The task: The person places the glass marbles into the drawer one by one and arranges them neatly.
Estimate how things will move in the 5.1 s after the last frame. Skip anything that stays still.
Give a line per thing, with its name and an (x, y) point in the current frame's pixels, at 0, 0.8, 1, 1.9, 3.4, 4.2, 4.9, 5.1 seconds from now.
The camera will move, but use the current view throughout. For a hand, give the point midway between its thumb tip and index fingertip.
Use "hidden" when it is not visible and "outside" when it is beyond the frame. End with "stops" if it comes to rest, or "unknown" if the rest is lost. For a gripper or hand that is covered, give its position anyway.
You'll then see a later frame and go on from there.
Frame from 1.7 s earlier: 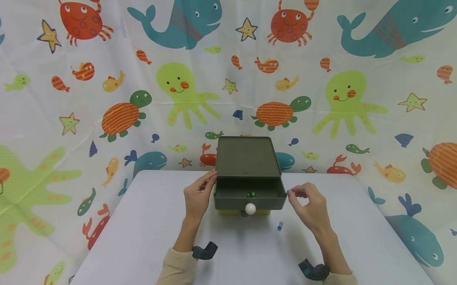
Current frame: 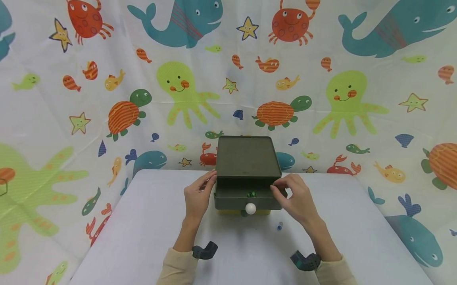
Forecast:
dark red glass marble: (272, 186) (261, 195) stops
right hand: (270, 188) (271, 187) (272, 187) (281, 188) (290, 196) (287, 205) (283, 215) (282, 218)

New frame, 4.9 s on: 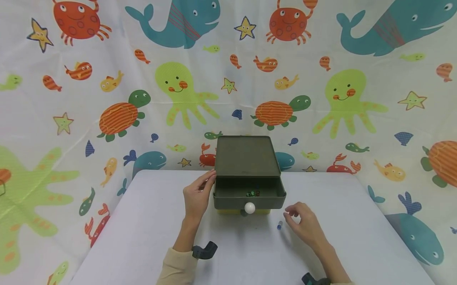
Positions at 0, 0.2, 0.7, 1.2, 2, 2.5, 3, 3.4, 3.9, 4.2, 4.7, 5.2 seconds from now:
blue glass marble: (279, 227) (279, 227) (279, 227) (279, 227) (279, 227) (279, 227) (279, 227) (279, 226) (281, 223) (281, 222) (284, 220) (286, 217)
right hand: (282, 214) (282, 217) (280, 222) (279, 228) (275, 230) (275, 230) (275, 229) (276, 229) (278, 226) (279, 225) (280, 223) (284, 219)

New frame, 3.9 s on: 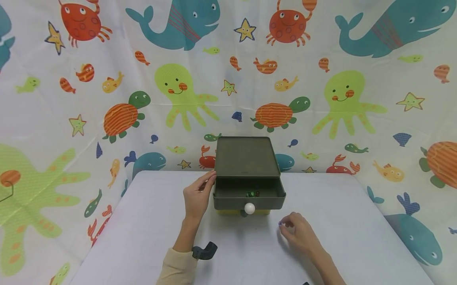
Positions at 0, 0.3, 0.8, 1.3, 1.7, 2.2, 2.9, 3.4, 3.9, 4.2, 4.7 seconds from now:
blue glass marble: (281, 224) (281, 223) (284, 220) (286, 217) (288, 214) (290, 212) (292, 209) (294, 204) (294, 198) (293, 193) (286, 189)
right hand: (278, 227) (279, 225) (280, 223) (283, 220) (285, 217) (286, 215) (290, 211) (291, 206) (291, 201) (290, 197) (283, 192)

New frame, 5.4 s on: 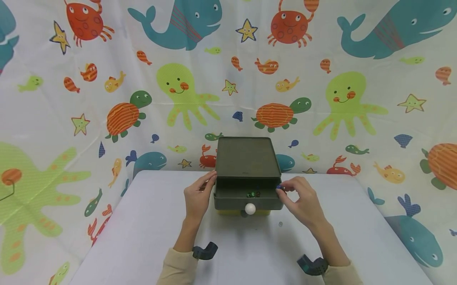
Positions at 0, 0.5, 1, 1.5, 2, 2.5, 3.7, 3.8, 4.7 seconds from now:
blue glass marble: (279, 187) (278, 187) hidden hidden hidden (256, 188) stops
right hand: (277, 191) (276, 190) (281, 190) (288, 190) (291, 192) (287, 197) (281, 214) (281, 216) (277, 223)

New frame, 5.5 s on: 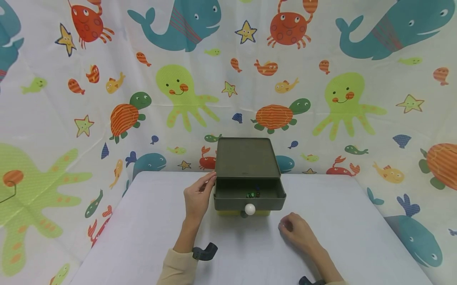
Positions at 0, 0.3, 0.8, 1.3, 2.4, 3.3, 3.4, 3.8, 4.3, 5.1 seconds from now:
clear pale glass marble: (281, 223) (282, 222) (286, 216) (289, 210) (294, 195) (276, 189) (275, 189) (268, 195) stops
right hand: (277, 226) (279, 224) (282, 218) (286, 213) (291, 198) (273, 191) (272, 191) (271, 192) (273, 193) (275, 196)

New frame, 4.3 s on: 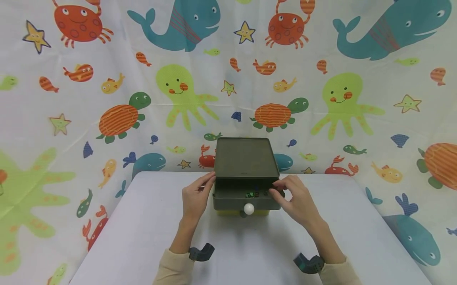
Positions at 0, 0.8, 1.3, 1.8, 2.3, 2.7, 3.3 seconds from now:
left hand: (210, 176) (208, 179) (211, 192) (212, 195) (214, 196) (214, 191) (215, 182)
right hand: (269, 191) (271, 194) (273, 198) (275, 201) (278, 199) (277, 195) (274, 185)

